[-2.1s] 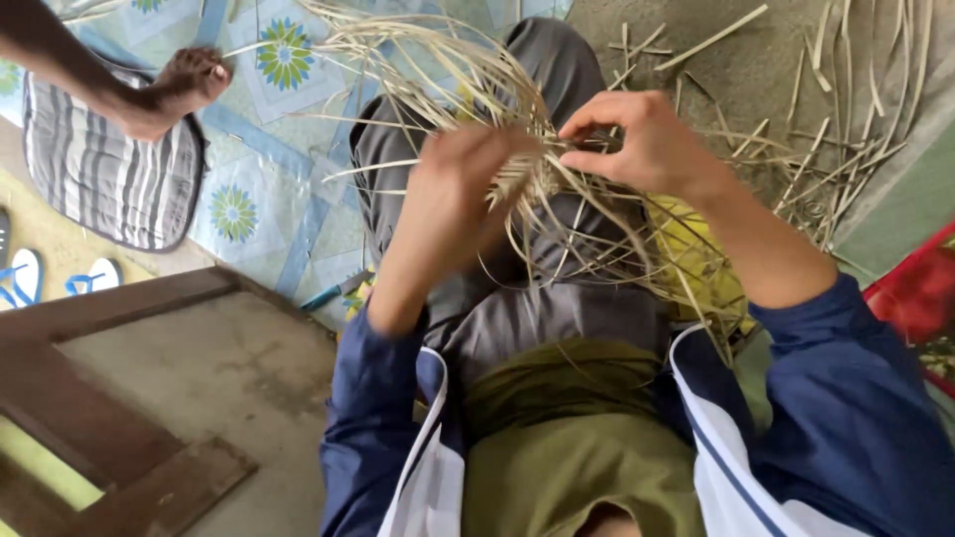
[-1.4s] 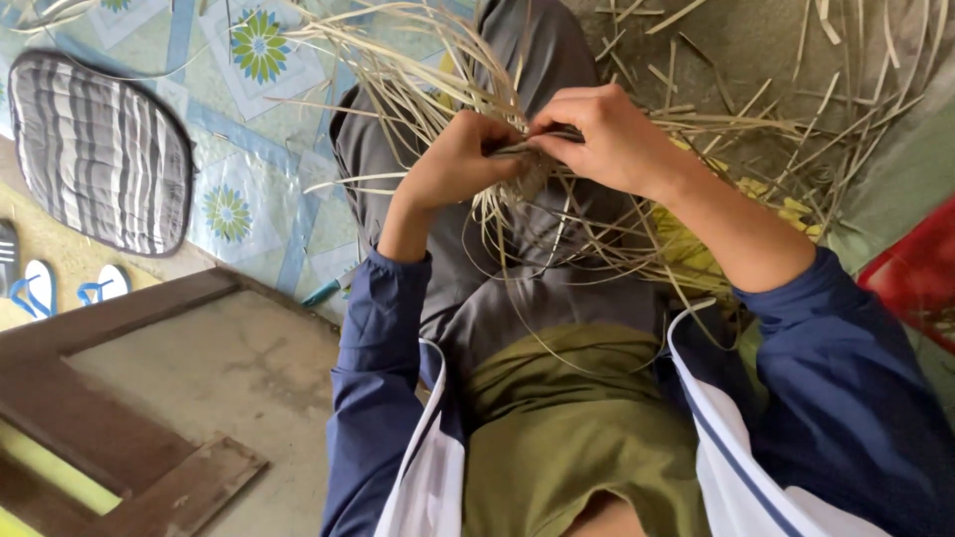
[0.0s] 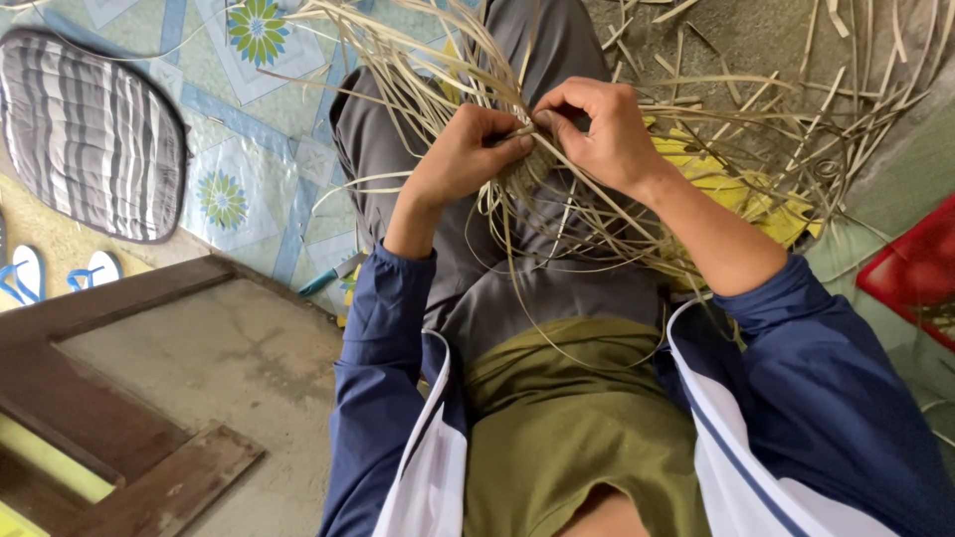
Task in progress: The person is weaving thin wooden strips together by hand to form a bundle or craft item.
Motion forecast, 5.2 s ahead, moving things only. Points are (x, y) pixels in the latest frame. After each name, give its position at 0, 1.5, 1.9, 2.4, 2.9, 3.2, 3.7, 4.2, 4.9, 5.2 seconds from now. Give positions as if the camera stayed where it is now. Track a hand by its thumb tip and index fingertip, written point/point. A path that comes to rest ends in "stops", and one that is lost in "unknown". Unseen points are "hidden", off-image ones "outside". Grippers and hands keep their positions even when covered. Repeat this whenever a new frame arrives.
woven bundle of thin strips: (521, 155) (524, 155) (527, 156) (524, 159) (536, 138) (532, 109) (542, 103) (538, 126) (549, 120) (526, 122)
left hand: (528, 145)/(522, 164) (529, 150)/(530, 156) (528, 154)/(533, 158) (525, 157)/(526, 164) (525, 151)/(538, 116) (535, 114)/(539, 72) (538, 93)/(541, 46) (513, 182)/(516, 156) outside (421, 226)/(487, 182)
right hand: (544, 121)/(535, 118) (543, 119)/(536, 113) (540, 118)/(535, 113) (537, 119)/(530, 114) (570, 96)/(560, 85) (579, 108)/(569, 78) (535, 166)/(560, 77) (553, 147)/(573, 75) (572, 150)/(588, 85) (574, 146)/(590, 77)

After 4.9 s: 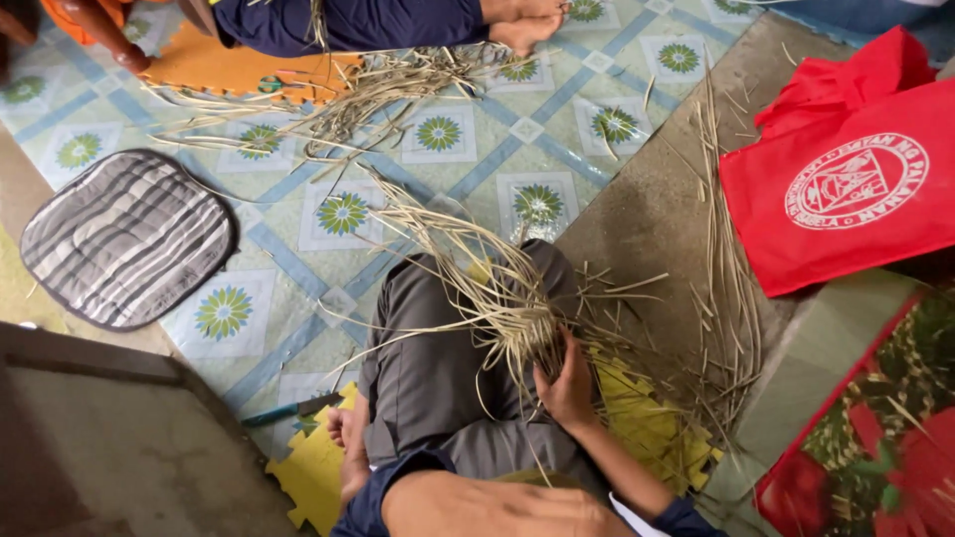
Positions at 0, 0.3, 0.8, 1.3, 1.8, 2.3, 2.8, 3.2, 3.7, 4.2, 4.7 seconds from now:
woven bundle of thin strips: (528, 337) (530, 327) (523, 327) (544, 292) (545, 296) (547, 307) (532, 298) (537, 295) (531, 300) (536, 314) (548, 331)
left hand: outside (491, 350)/(531, 341) (457, 340)/(476, 338) (499, 322)/(514, 310) (508, 334)/(515, 323) (497, 314)/(504, 309) (547, 345)/(516, 323) (615, 399)/(585, 340) (593, 408)/(583, 337) (516, 307)/(508, 302) (544, 312)/(516, 323)
right hand: (537, 363)/(559, 324) (538, 361)/(560, 321) (539, 355)/(555, 322) (513, 359)/(559, 286) (565, 319)/(564, 296) (578, 313)/(579, 308) (561, 309)/(541, 300) (560, 293)/(521, 307) (551, 326)/(527, 322) (555, 336)/(524, 334) (572, 342)/(542, 345)

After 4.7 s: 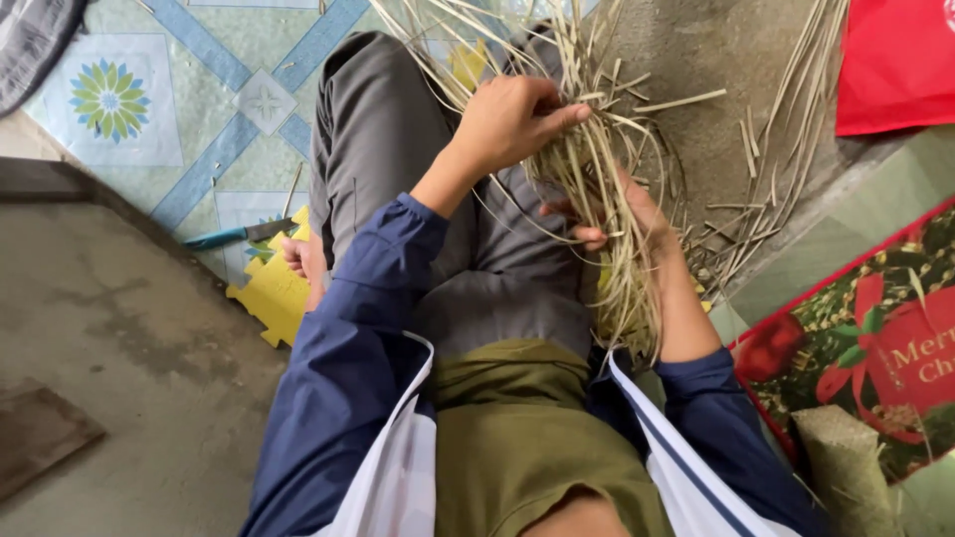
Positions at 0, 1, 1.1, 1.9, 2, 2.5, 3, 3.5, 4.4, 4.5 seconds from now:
left hand: (588, 115)/(540, 125) (573, 170)/(582, 155) (574, 170)/(584, 153) (583, 134)/(571, 69) (581, 133)/(568, 64) (578, 136)/(569, 56) (576, 146)/(569, 84) (583, 139)/(591, 115) (568, 161)/(583, 93) (578, 152)/(593, 93)
right hand: (609, 160)/(566, 159) (608, 135)/(598, 125) (604, 129)/(598, 119) (599, 121)/(599, 123) (600, 119)/(601, 122) (598, 119)/(599, 121) (605, 129)/(604, 133) (607, 120)/(605, 123) (565, 169)/(607, 108) (574, 187)/(585, 153)

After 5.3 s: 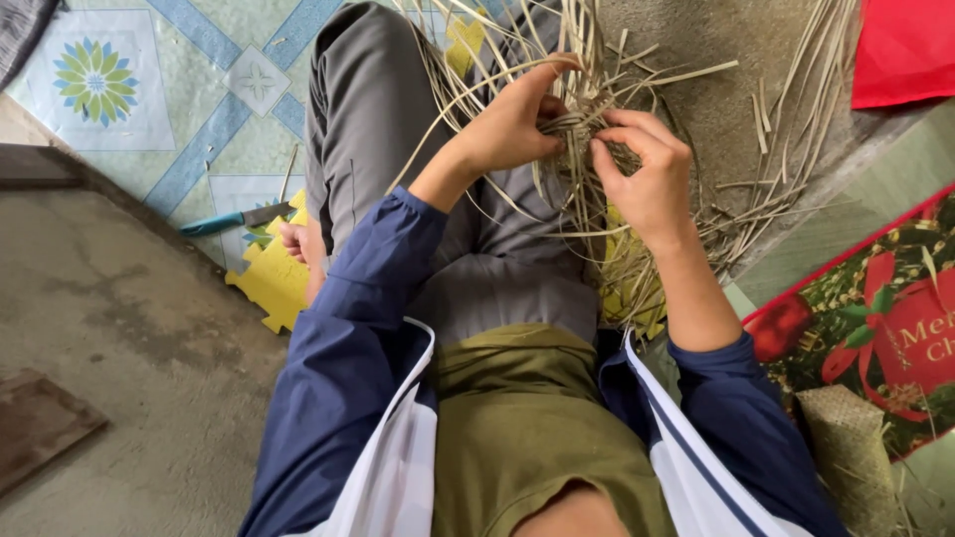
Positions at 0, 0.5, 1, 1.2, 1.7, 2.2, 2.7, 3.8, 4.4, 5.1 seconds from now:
left hand: (552, 146)/(583, 69) (564, 140)/(584, 77) (541, 138)/(579, 70) (572, 141)/(587, 67) (559, 132)/(586, 62) (556, 132)/(577, 61) (551, 136)/(575, 69) (565, 144)/(590, 91) (573, 149)/(597, 72) (576, 151)/(599, 73)
right hand: (596, 149)/(599, 137) (589, 147)/(591, 131) (598, 138)/(601, 119) (589, 138)/(605, 13) (598, 140)/(548, 52) (591, 140)/(572, 79) (597, 143)/(563, 79) (606, 141)/(582, 112) (606, 148)/(564, 99) (598, 147)/(548, 80)

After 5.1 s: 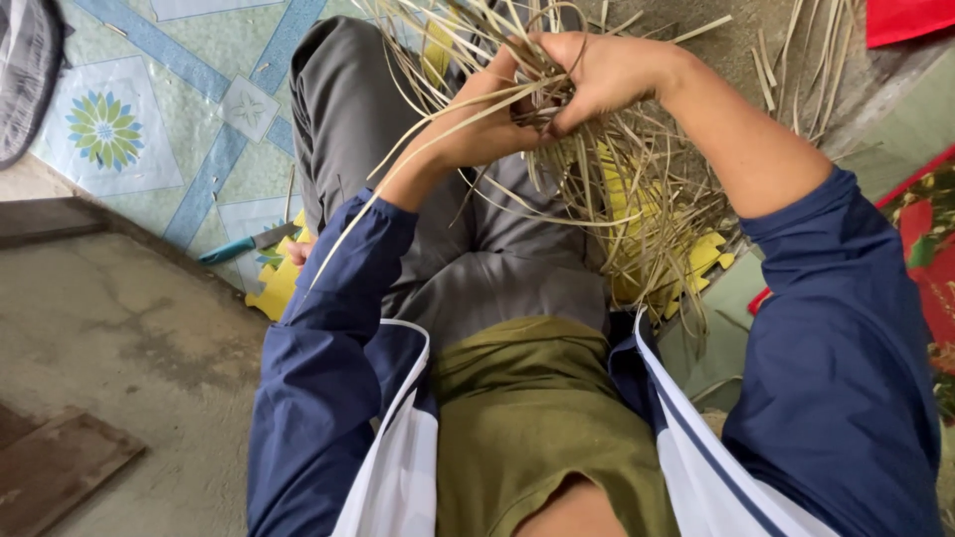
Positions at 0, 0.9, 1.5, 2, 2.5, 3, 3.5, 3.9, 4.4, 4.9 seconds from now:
woven bundle of thin strips: (549, 101) (541, 62) (560, 81) (557, 75) (548, 80) (538, 73) (533, 118) (530, 145) (528, 158) (547, 147)
left hand: (544, 140)/(552, 59) (523, 100)/(530, 44) (536, 108)/(537, 28) (535, 110)/(540, 25) (515, 92)/(524, 33) (507, 73)/(508, 25) (544, 113)/(538, 104) (530, 137)/(524, 127) (515, 147)/(507, 133) (556, 149)/(545, 113)
right hand: (566, 133)/(507, 72) (544, 83)/outside (596, 74)/(577, 56) (567, 100)/(564, 59) (594, 63)/(575, 31) (555, 118)/(541, 24) (543, 208)/(534, 198) (616, 155)/(631, 126) (540, 239)/(533, 232) (717, 139)/(659, 105)

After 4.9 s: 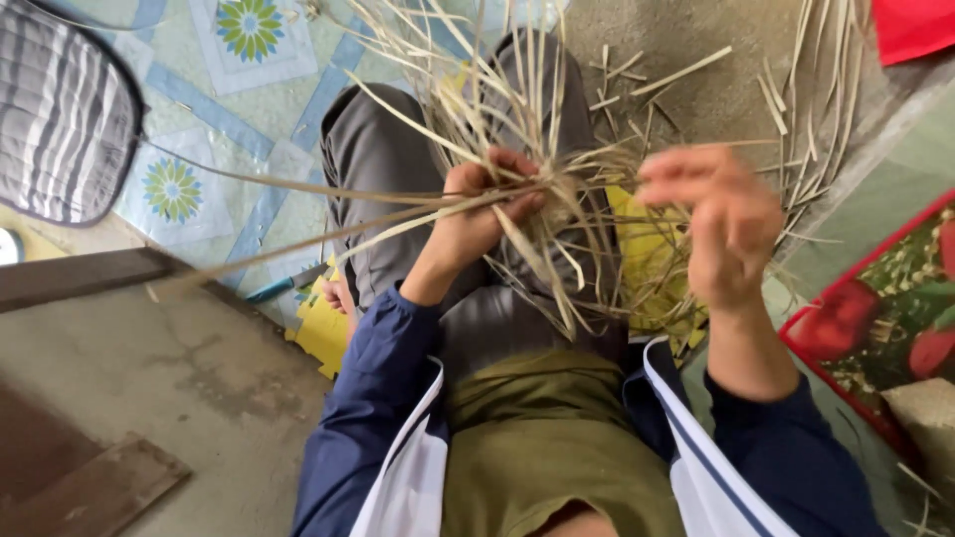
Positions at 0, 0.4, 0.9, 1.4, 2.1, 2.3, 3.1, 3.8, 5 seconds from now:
woven bundle of thin strips: (546, 197) (544, 156) (562, 142) (604, 53) (591, 71) (593, 87) (576, 193) (610, 50) (585, 200)
left hand: (554, 198)/(543, 167) (484, 152)/(476, 107) (497, 185)/(483, 156) (591, 145)/(553, 77) (546, 77)/(530, 56) (354, 31)/outside (546, 209)/(563, 114) outside (502, 277)/(489, 255)
right hand: (689, 190)/(641, 159) (554, 203)/(614, 95) (560, 182)/(584, 106) (574, 128)/(570, 80) (555, 159)/(567, 149) (605, 168)/(587, 134) (641, 213)/(636, 212) (933, 53)/outside (665, 318)/(679, 284)

